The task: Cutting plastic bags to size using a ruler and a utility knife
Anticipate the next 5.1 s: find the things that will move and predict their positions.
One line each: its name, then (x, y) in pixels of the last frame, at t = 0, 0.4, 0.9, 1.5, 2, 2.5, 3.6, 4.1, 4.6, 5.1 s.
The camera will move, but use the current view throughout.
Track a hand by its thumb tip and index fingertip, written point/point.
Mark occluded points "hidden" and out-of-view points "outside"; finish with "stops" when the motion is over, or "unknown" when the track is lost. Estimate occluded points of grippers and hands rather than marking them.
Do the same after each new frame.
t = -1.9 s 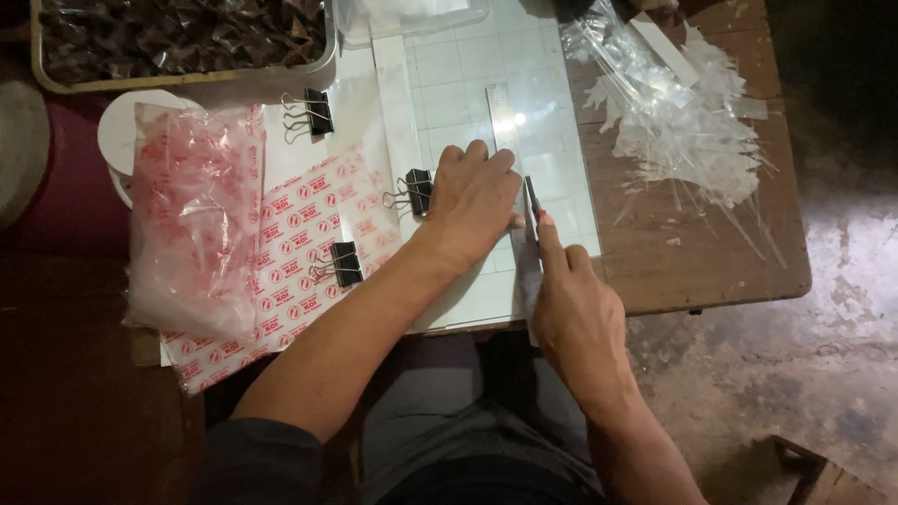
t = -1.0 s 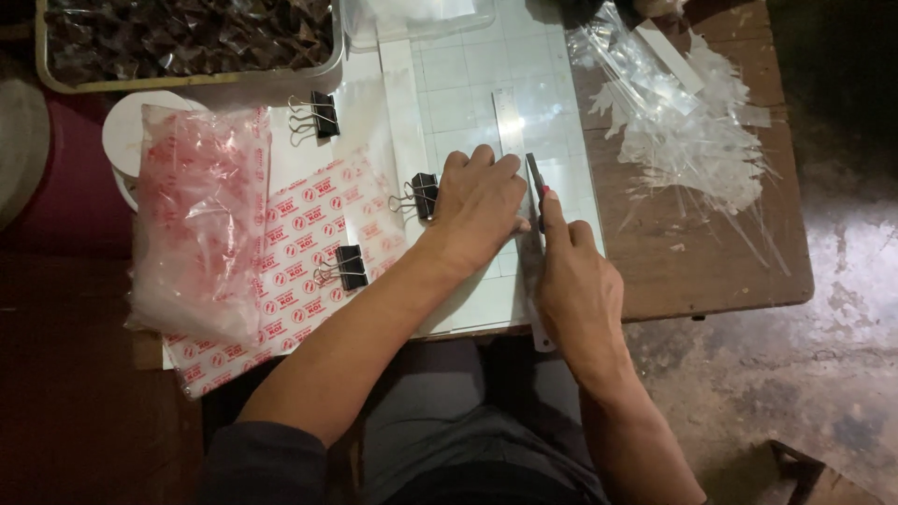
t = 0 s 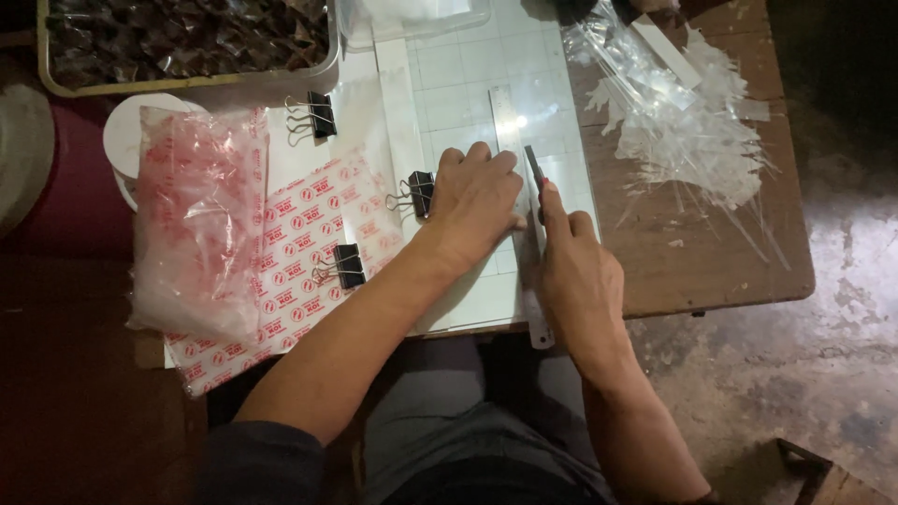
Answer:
red utility knife: (544, 199) (552, 266) (676, 176) (686, 166) (673, 165) (678, 169) (682, 181) stops
steel ruler: (521, 217) (521, 217) (521, 217) (521, 217) (521, 217) (521, 217) (571, 180) (525, 207) (528, 205) (519, 205)
black binder clip holding clear plastic bags: (421, 194) (421, 194) (421, 194) (421, 194) (421, 194) (421, 194) (461, 191) (468, 181) stops
small cut stack of clear plastic: (557, 175) (557, 175) (556, 180) (566, 179) outside outside hidden hidden hidden hidden
left hand: (522, 226)/(507, 195) (525, 217)/(509, 193) (542, 186)/(547, 158) (544, 189)/(564, 165) outside outside (469, 217)/(463, 165) (469, 211)/(464, 145) (469, 216)/(464, 147) (466, 218)/(458, 146)
right hand: (552, 254)/(550, 186) (568, 327)/(557, 252) (662, 228)/(680, 153) (668, 207)/(679, 156) (657, 207)/(689, 163) (656, 199)/(711, 164) (609, 303)/(609, 258) (527, 330)/(534, 293) (528, 330)/(536, 294) (519, 331)/(527, 293)

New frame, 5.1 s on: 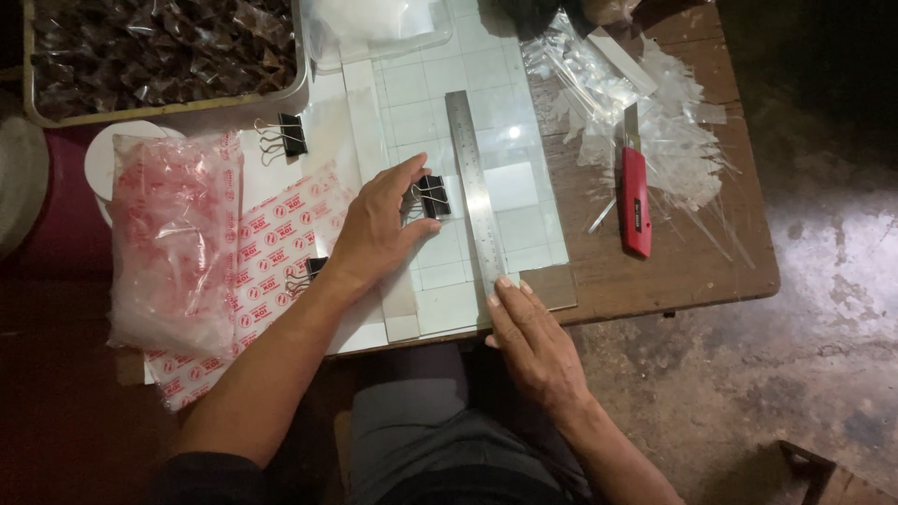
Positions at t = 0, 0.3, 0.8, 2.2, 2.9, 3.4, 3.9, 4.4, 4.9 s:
left hand: (434, 227)/(422, 159) (435, 225)/(422, 160) (434, 225)/(421, 159) (463, 208)/(464, 205) stops

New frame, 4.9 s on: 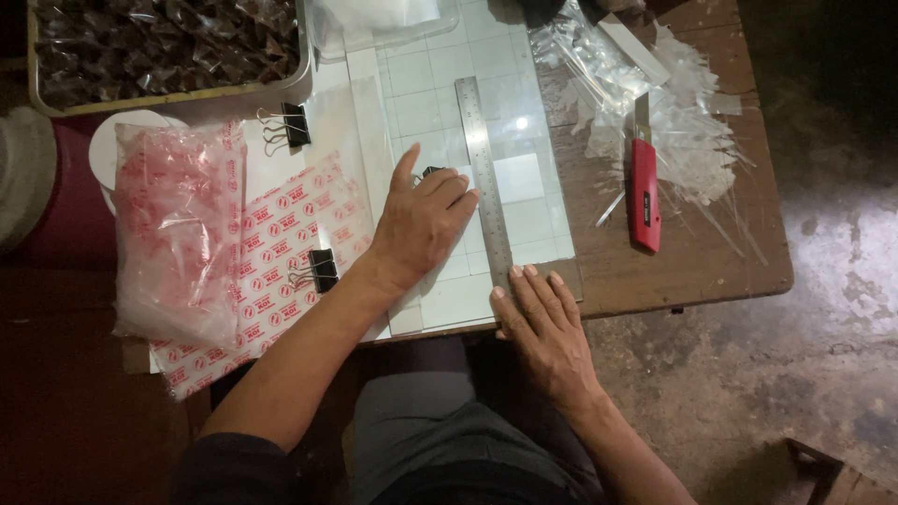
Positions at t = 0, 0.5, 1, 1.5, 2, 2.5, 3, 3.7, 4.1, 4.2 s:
red utility knife: (644, 177) (644, 177) (644, 177) (642, 170) (516, 209) (505, 214) (512, 251) (510, 210) (499, 202) (501, 214)
left hand: (474, 198)/(474, 198) (501, 214)/(476, 200) (500, 229)/(480, 200) (496, 225)/(478, 198) (500, 225)/(480, 198) (502, 227)/(480, 198) (499, 214)/(472, 217) (500, 226)/(480, 199) stops
right hand: (492, 328)/(492, 291) (492, 329)/(493, 290) (492, 332)/(504, 271) (631, 193)/(663, 168) (530, 255)/(525, 192) (520, 260)/(512, 200) (526, 299)/(519, 236) (525, 257)/(521, 196) (517, 247)/(510, 189) (522, 262)/(513, 201)

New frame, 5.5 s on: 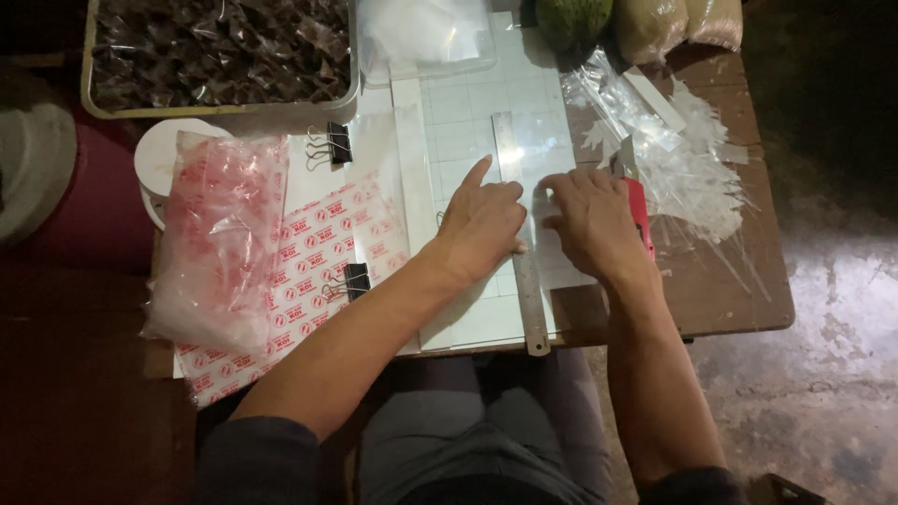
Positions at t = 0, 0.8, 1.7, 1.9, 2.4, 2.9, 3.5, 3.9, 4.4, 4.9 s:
steel ruler: (519, 234) (519, 234) (517, 232) (533, 221) (578, 205) (570, 190) (513, 184) (435, 228) (419, 247) (433, 254)
black binder clip holding clear plastic bags: hidden hidden (472, 212) (472, 212) (504, 184) (543, 182) (546, 197) stops
small cut stack of clear plastic: (549, 203) (547, 204) (434, 39) hidden hidden hidden hidden hidden hidden hidden
left hand: (526, 251)/(512, 224) (542, 207)/(551, 178) (470, 98)/(436, 110) (499, 201)/(448, 209) (491, 182)/(489, 184) (545, 181)/(530, 173) (476, 173)/(497, 159) (434, 227)/(418, 192) (416, 253)/(402, 220) (431, 260)/(416, 226)
right hand: (548, 227)/(544, 189) (549, 210)/(572, 167) (517, 350)/(520, 313) (554, 334)/(567, 298) (616, 337)/(621, 298) (607, 341)/(608, 301) (532, 345)/(550, 291) (564, 243)/(576, 156) (540, 234)/(533, 149) (541, 238)/(549, 156)

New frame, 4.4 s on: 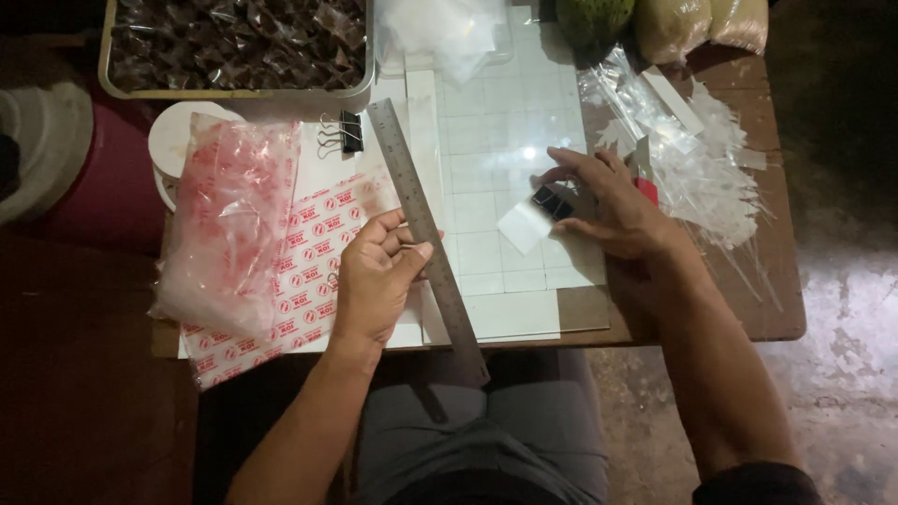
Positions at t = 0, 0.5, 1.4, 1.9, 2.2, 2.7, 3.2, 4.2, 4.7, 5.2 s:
steel ruler: (428, 241) (442, 249) (518, 245) (531, 244) stops
left hand: (426, 247)/(413, 213) (440, 254)/(427, 219) (521, 244)/(494, 200) (507, 208)/(502, 196) (484, 196)/(496, 191) (508, 213)/(507, 222) (508, 211)/(511, 219) (501, 205)/(509, 218) stops
right hand: (551, 233)/(549, 146) (552, 237)/(564, 155) (549, 241)/(565, 156) (549, 236)/(561, 158) (549, 239)/(561, 157) (549, 239)/(569, 149) (511, 375)/(541, 291) (511, 361)/(535, 302) stops

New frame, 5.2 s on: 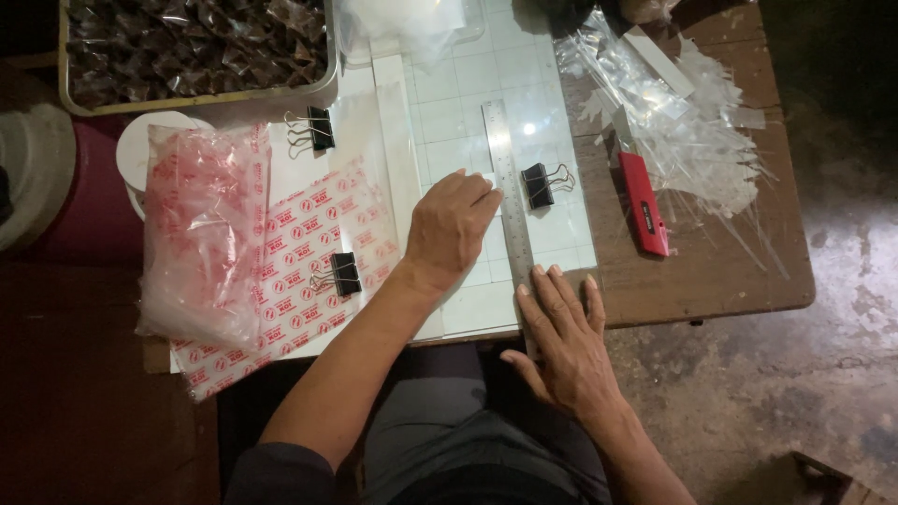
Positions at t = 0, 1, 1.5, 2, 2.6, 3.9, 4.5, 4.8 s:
red utility knife: (640, 187) (640, 187) (640, 187) (634, 181) (535, 214) (538, 214) (540, 265) (565, 251)
black binder clip holding clear plastic bags: (537, 185) (537, 185) (537, 185) (537, 185) (537, 185) (537, 185) (537, 185) (555, 177)
left hand: (475, 190)/(484, 209) (514, 212)/(500, 201) (520, 245)/(504, 201) (519, 246)/(506, 195) (512, 246)/(507, 195) (516, 249)/(503, 198) (519, 244)/(506, 197) (521, 243)/(506, 193)
right hand: (502, 350)/(520, 291) (497, 351)/(518, 290) (509, 353)/(534, 274) (633, 203)/(651, 176) (549, 266)/(541, 201) (552, 266)/(547, 203) (558, 323)/(543, 253) (570, 292)/(569, 226)

